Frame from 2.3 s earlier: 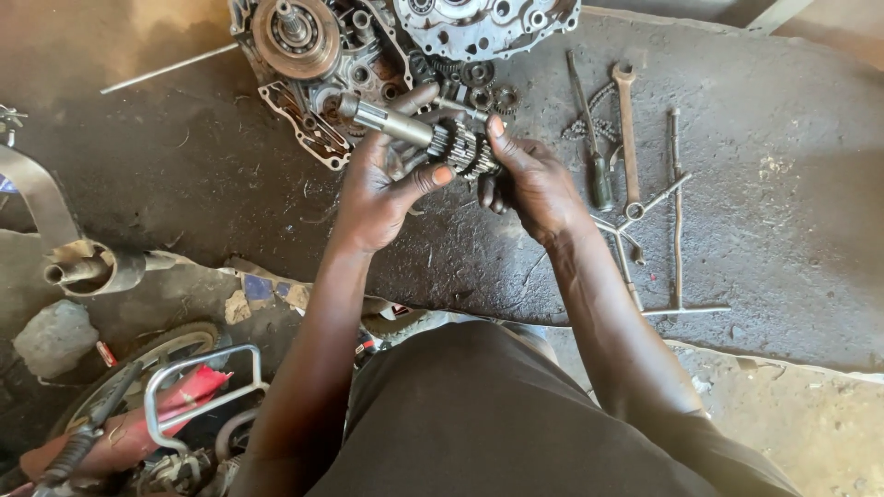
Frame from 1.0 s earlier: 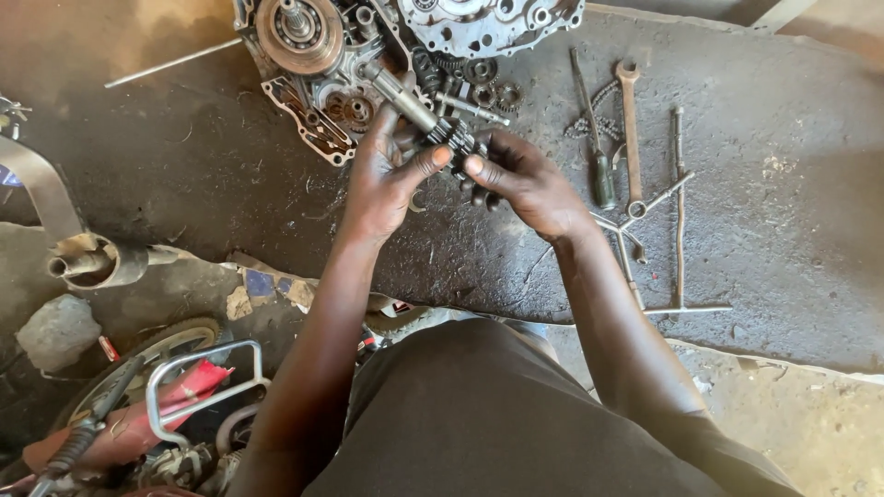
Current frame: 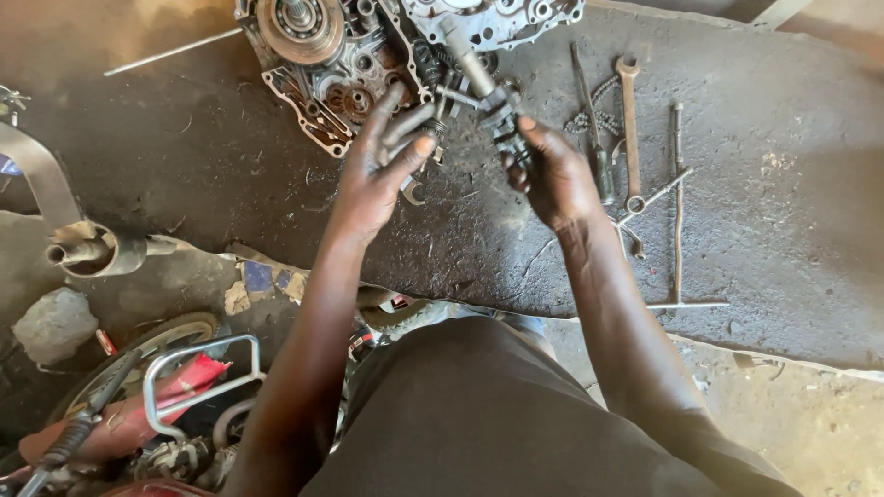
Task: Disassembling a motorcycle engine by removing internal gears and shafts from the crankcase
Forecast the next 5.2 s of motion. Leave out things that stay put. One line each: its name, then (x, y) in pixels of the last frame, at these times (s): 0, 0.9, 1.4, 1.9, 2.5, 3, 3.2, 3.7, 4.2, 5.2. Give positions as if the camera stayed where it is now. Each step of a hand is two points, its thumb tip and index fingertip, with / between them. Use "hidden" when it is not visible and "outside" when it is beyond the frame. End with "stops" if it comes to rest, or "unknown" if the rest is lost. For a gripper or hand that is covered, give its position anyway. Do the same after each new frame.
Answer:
long slim gear shaft: (492, 105) (452, 78) (496, 88) stops
shaft with large gears: (356, 101) (356, 101) (360, 103) (359, 101) (406, 97) (470, 129) (469, 134) (477, 142) (479, 150) (456, 140)
oily crankcase half with long stud: (337, 58) (319, 56) (322, 51) stops
left hand: (425, 144)/(396, 85) (327, 117)/(273, 77) (384, 138)/(311, 81) (386, 130)/(315, 82) (386, 130)/(313, 80) (452, 166)/(423, 88) (451, 159)/(408, 77) (458, 173)/(402, 60) (464, 182)/(401, 75) (459, 169)/(362, 55)
right hand: (522, 124)/(509, 127) (431, 103)/(432, 60) (351, 130)/(349, 91) (362, 129)/(359, 108) (432, 89)/(416, 75) (513, 131)/(480, 98) (508, 137)/(477, 96) (527, 166)/(489, 99) (546, 156)/(484, 115) (456, 184)/(480, 113)

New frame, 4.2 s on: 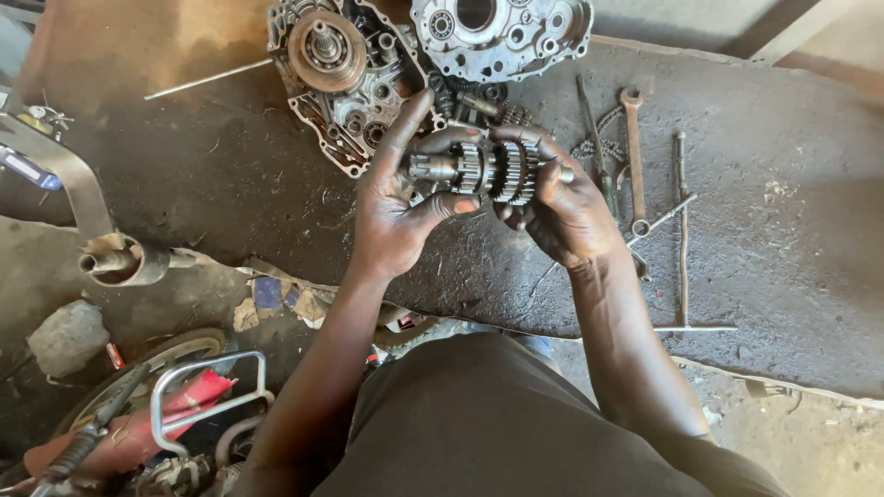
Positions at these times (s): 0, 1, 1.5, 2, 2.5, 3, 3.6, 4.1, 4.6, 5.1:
shaft with large gears: (490, 170) (469, 160) (468, 157) (466, 158) (459, 157) (466, 179) (479, 176) (484, 181) (489, 190) (483, 183)
left hand: (475, 199)/(421, 102) (471, 186)/(386, 84) (466, 186)/(393, 85) (463, 183)/(392, 85) (451, 176)/(372, 89) (457, 183)/(405, 113) (473, 194)/(426, 106) (483, 205)/(443, 108) (484, 215)/(447, 98) (490, 207)/(473, 119)
right hand: (552, 175)/(495, 139) (468, 201)/(492, 137) (504, 173)/(507, 128) (505, 165)/(501, 203) (468, 192)/(483, 138) (459, 212)/(478, 158) (462, 201)/(483, 154) (477, 216)/(509, 151) (503, 207)/(499, 156) (506, 179)/(494, 156)

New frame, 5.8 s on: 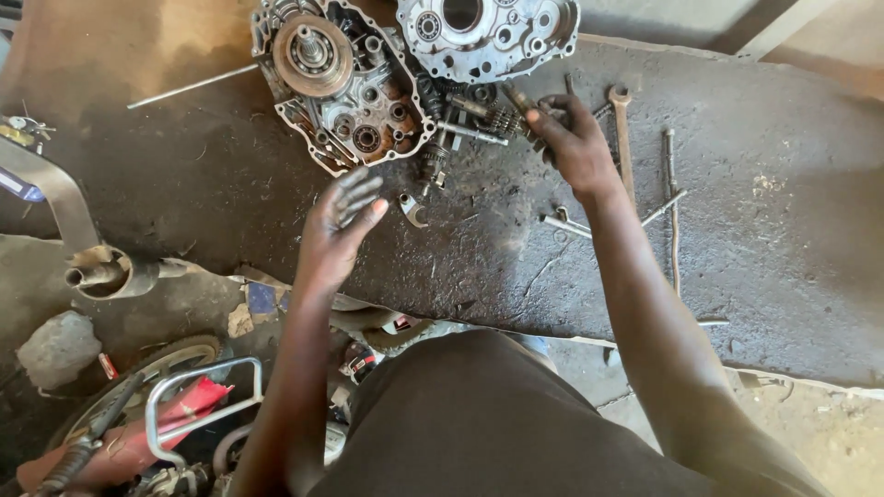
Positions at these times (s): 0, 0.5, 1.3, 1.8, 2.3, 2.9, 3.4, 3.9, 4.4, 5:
shaft with large gears: (541, 124) (480, 98) (475, 118) stops
left hand: (388, 209)/(366, 172) (373, 251)/(364, 221) (361, 149)/(358, 130) (359, 134)/(353, 139) (353, 132)/(337, 107) (328, 151)/(306, 138) (322, 150)/(300, 137) (321, 150)/(296, 138) (318, 151)/(297, 138) (364, 165)/(345, 148)
right hand: (529, 113)/(540, 109) (470, 120)/(475, 83) (467, 162)/(473, 105) (500, 175)/(506, 160) (456, 130)/(457, 118) (360, 149)/(358, 139) (369, 137)/(372, 140) (367, 142)/(377, 138) (368, 143)/(378, 144) (368, 202)/(355, 154)

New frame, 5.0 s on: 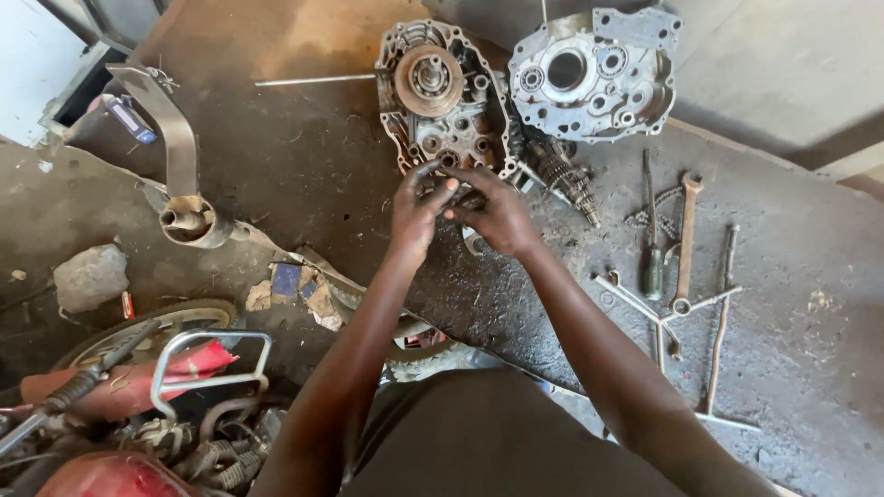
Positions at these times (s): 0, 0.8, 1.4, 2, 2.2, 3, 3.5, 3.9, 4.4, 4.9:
oily crankcase half with long stud: (443, 105) (442, 111) (443, 107) (446, 107) (445, 109) (449, 113) (450, 112) (451, 109) (442, 123) (449, 113)
crankshaft with round flywheel: (428, 80) (428, 84) (429, 80) (431, 80) (430, 82) (434, 79) (437, 81) (436, 77) (409, 91) (409, 83)
left hand: (450, 179)/(433, 160) (437, 137)/(390, 90) (376, 128)/(391, 90) (388, 86)/(391, 87) (383, 93)/(394, 94) (445, 51)/(439, 45) (452, 56)/(461, 60) (449, 51)/(455, 61) (400, 59)/(412, 54) (382, 45)/(396, 36)
right hand: (447, 213)/(448, 168) (459, 144)/(479, 113) (458, 158)/(461, 157) (461, 157)/(463, 158) (462, 157)/(462, 162) (465, 157)/(465, 159) (465, 156)/(466, 152) (465, 157)/(466, 156) (468, 127)/(503, 105) (473, 106)/(504, 73)

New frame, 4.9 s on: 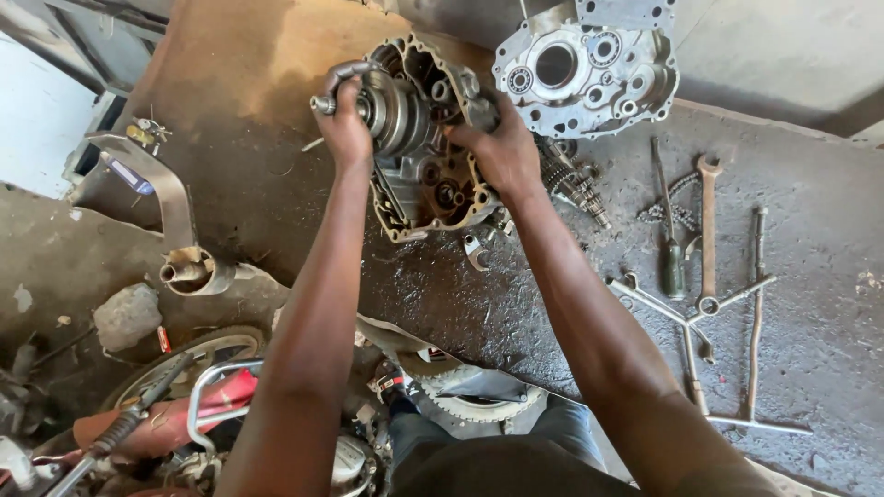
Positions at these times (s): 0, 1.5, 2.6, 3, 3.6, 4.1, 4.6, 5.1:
oily crankcase half with long stud: (430, 138) (422, 167) (420, 173) (421, 177) (432, 184) stops
crankshaft with round flywheel: (385, 113) (367, 186) (385, 185) stops
rusty combination wrench: (709, 235) (709, 235) (709, 235) (712, 220) (478, 144) (495, 118) (481, 143) (493, 116)
left hand: (353, 78)/(366, 67) (326, 163)/(361, 166) (368, 123)/(336, 105) (345, 99)/(331, 109) (356, 114)/(340, 103) (359, 118)/(341, 100) (361, 119)/(342, 101) (351, 130)/(341, 96)
right hand: (449, 133)/(482, 90) (420, 257)/(496, 161) (650, 191)/(674, 168) (699, 244)/(721, 229) (492, 175)/(485, 152) (499, 149)/(493, 123) (495, 171)/(488, 148) (488, 177)/(508, 111)

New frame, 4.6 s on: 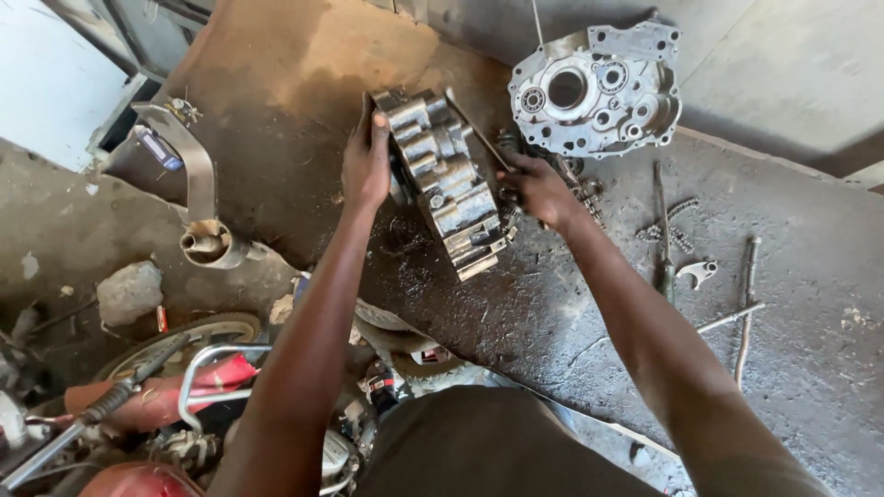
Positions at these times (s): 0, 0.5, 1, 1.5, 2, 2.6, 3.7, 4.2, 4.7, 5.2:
oily crankcase half with long stud: (442, 181) (441, 180) (423, 183) (424, 177) stops
crankshaft with round flywheel: (398, 179) (397, 181) (379, 171) (391, 170) (397, 174) (394, 162) (388, 164) (382, 167) (393, 161) (396, 162)
rusty combination wrench: (492, 149) (495, 127) (431, 124) (437, 117) (441, 110) stops
left hand: (384, 115)/(368, 98) (375, 123)/(367, 95) (390, 170)/(358, 118) (418, 207)/(371, 137) (415, 210)/(385, 143) (421, 202)/(363, 130) (404, 172)/(368, 136) (382, 168)/(362, 130) (417, 178)/(389, 128) (412, 166)/(381, 127)
right hand: (502, 176)/(497, 155) (495, 175)/(518, 118) (441, 164)/(451, 107) (443, 160)/(461, 109) (447, 158)/(469, 108) (450, 160)/(463, 109) (455, 162)/(466, 108) (454, 162)/(471, 107) stops

